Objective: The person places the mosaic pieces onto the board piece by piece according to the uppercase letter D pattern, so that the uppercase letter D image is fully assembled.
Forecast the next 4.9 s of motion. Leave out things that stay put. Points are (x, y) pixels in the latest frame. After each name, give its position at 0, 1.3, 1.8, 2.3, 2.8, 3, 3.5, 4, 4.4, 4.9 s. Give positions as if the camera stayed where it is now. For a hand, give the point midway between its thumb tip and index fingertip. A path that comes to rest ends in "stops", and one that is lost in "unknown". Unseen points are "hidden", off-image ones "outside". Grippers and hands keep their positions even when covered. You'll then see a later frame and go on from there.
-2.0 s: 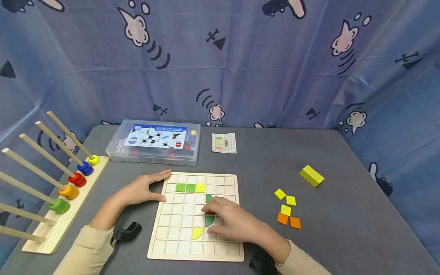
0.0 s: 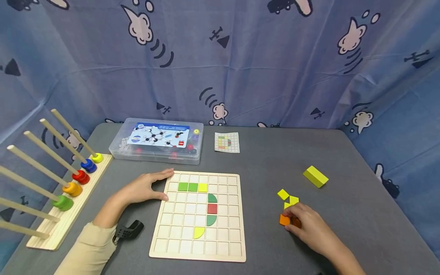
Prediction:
orange square tile: (285, 220) (193, 232) (187, 231) stops
left hand: (181, 183) (180, 183) (181, 183) (180, 184) (181, 183) (180, 183) (181, 183) (180, 185) (179, 189) (178, 193)
right hand: (289, 222) (202, 233) (196, 231) (195, 232) (196, 231) (201, 229) (249, 219) (296, 218) (302, 222) (303, 225)

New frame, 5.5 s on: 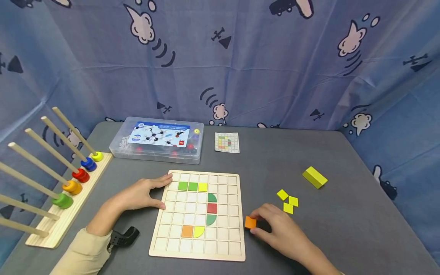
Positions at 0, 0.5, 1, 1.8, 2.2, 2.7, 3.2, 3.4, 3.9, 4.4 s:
orange square tile: (250, 223) (203, 222) (176, 228) stops
yellow square tile: (288, 208) (288, 208) (288, 208) (288, 208) (288, 208) (288, 208) (288, 207) (288, 208) (286, 210) (258, 207)
right hand: (257, 225) (212, 225) (187, 229) (186, 228) (212, 216) (270, 202) (292, 208) (292, 210) (290, 211) (262, 210)

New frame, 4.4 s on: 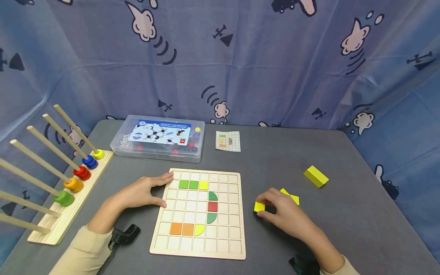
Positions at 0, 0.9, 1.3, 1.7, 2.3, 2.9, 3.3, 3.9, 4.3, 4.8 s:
yellow square tile: (259, 206) (182, 213) (176, 215) stops
yellow square tile: (295, 199) (295, 199) (295, 199) (295, 199) (295, 199) (295, 199) (295, 199) (295, 199) (295, 199) (283, 194)
right hand: (263, 209) (188, 215) (185, 217) (185, 218) (190, 214) (206, 206) (251, 197) (298, 196) (301, 200) (290, 196)

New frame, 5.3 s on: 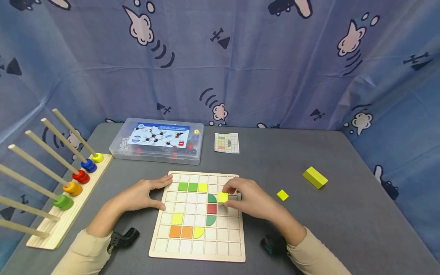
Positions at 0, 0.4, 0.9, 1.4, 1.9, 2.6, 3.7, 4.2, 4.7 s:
yellow square tile: (223, 197) (185, 201) (179, 206) stops
yellow square tile: (283, 195) (283, 195) (283, 195) (283, 195) (283, 195) (283, 195) (220, 192) (187, 195) hidden
right hand: (231, 199) (194, 202) (189, 208) (189, 209) (225, 194) (286, 194) (228, 194) (196, 198) unknown

